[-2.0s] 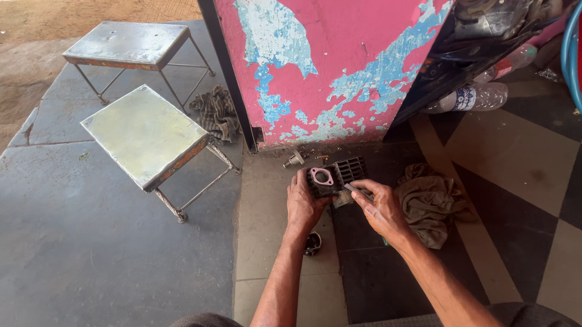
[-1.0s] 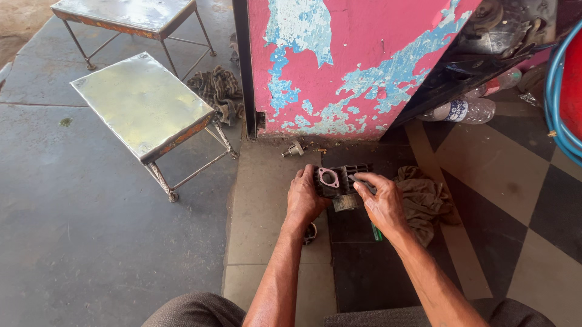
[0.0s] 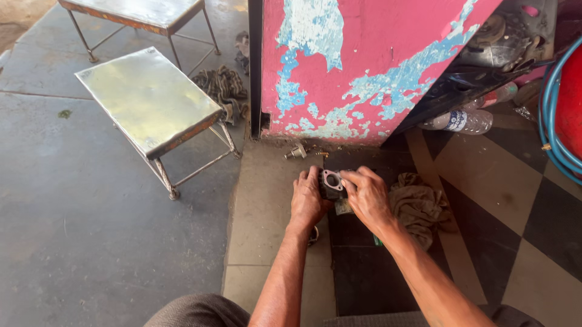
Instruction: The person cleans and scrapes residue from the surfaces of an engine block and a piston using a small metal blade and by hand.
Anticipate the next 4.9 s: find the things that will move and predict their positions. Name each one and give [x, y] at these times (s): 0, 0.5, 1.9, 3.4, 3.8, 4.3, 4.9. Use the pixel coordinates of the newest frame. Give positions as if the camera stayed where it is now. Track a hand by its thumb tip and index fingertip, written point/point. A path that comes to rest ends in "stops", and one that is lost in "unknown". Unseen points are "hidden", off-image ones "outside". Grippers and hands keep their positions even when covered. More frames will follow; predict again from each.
small flat metal blade: [341, 180] [339, 176] [360, 174] [349, 177] [356, 177] [392, 168] [390, 170]
finned engine block with pink gasket: [336, 184] [336, 183] [383, 164] [365, 148] [372, 144] [387, 153] [401, 157]
left hand: [331, 204]/[321, 172] [331, 202]/[322, 172] [333, 195]/[322, 168] [350, 192]/[323, 158] [356, 194]/[321, 158] [345, 199]/[331, 156] [336, 198]/[332, 160]
right hand: [345, 181]/[343, 173] [341, 178]/[338, 171] [357, 179]/[355, 167] [352, 182]/[351, 173] [358, 181]/[356, 172] [386, 176]/[386, 166] [381, 181]/[385, 170]

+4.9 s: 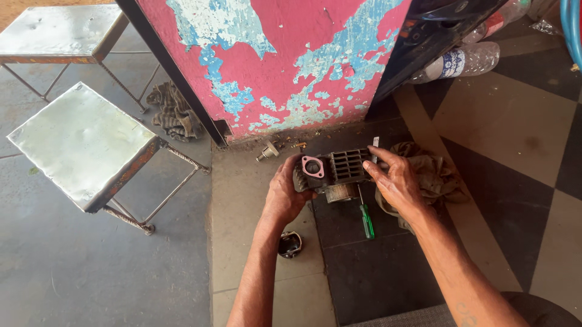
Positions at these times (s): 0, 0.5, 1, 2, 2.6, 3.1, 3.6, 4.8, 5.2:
small flat metal blade: [375, 149] [392, 157] [377, 154] [342, 183] [349, 180] [353, 179] [356, 169] hidden hidden
round metal piston: [290, 244] [290, 244] [307, 198] [325, 195] [325, 197] [322, 193] [327, 179] [346, 171] [341, 176]
finned engine block with pink gasket: [334, 172] [351, 172] stops
left hand: [315, 196]/[301, 154] [287, 211]/[274, 188] [286, 183]/[306, 181] [308, 168]/[329, 182] [306, 166]/[327, 175] [303, 164]/[329, 176] [300, 160]/[336, 160] [349, 188]/[344, 154] [328, 184]/[350, 169]
right hand: [365, 165]/[370, 149] [394, 166]/[387, 153] [385, 163]/[377, 150] [340, 191]/[336, 174] [353, 187]/[347, 170] [357, 185]/[351, 173] [346, 195]/[347, 160] [378, 179]/[365, 167] [375, 181]/[366, 174]

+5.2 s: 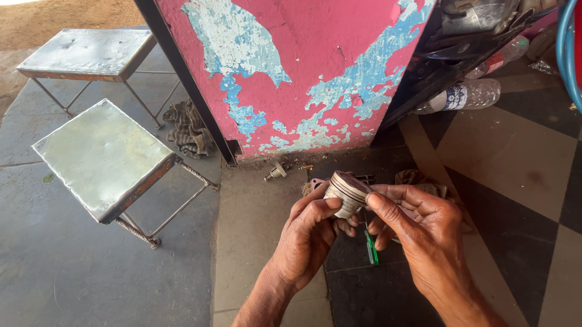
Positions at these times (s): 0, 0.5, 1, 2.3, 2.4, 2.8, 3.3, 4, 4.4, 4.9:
small flat metal blade: hidden [380, 185] [352, 187] [337, 165] [339, 175] [343, 176] [343, 177] [340, 175] [336, 166] [340, 178]
round metal piston: [346, 194] [340, 192] [330, 183] [333, 180] [326, 176] [330, 176] stops
left hand: [333, 201]/[354, 189] [321, 189]/[343, 182] [315, 177]/[337, 185] [329, 175]/[334, 165] [323, 171]/[327, 162] [331, 174]/[327, 160] [337, 178]/[327, 162] [327, 172]/[330, 168] [324, 172]/[336, 170] [329, 172]/[330, 166]
right hand: [377, 201]/[369, 195] [392, 196]/[387, 176] [360, 202]/[358, 187] [348, 190]/[344, 165] [349, 193]/[344, 167] [351, 196]/[348, 166] [353, 195]/[349, 168] [350, 197]/[347, 171] stops

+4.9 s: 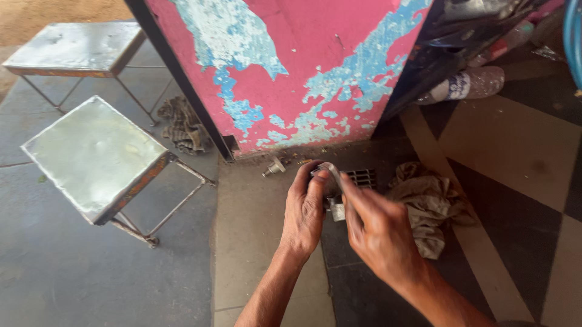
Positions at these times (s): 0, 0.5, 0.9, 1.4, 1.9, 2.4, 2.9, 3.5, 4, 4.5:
small flat metal blade: [336, 177] [335, 178] [333, 172] [360, 172] [346, 187] [342, 184] [337, 165] [334, 166] [334, 180] [328, 180]
round metal piston: [325, 179] [324, 179] [323, 178] [315, 171] [323, 176] [326, 174] [331, 180] [328, 180] [320, 176] [318, 180]
left hand: [324, 171]/[326, 164] [328, 176]/[325, 163] [323, 173]/[323, 160] [299, 164]/[324, 151] [308, 168]/[330, 152] [318, 172]/[329, 155] [335, 179]/[329, 160] [329, 181]/[322, 162] [313, 169]/[323, 163] [306, 169]/[324, 174]
right hand: [342, 196]/[340, 168] [345, 195]/[342, 170] [341, 193]/[339, 169] [370, 199]/[366, 173] [357, 209]/[354, 182] [351, 202]/[350, 177] [347, 193]/[345, 169] [343, 194]/[341, 171] [340, 199]/[339, 172] [338, 202]/[334, 172]

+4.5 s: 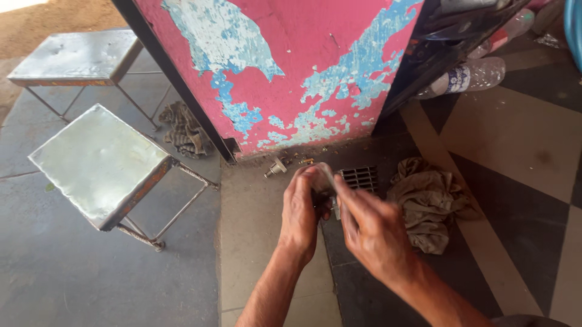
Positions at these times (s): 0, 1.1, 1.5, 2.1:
small flat metal blade: [330, 180] [336, 166] [341, 180] [337, 182]
left hand: [308, 170]/[326, 174] [334, 181]/[325, 160] [337, 185]/[326, 158] [324, 171]/[327, 166]
right hand: [340, 202]/[336, 172] [347, 191]/[344, 169] [350, 192]/[347, 172] [345, 201]/[344, 175]

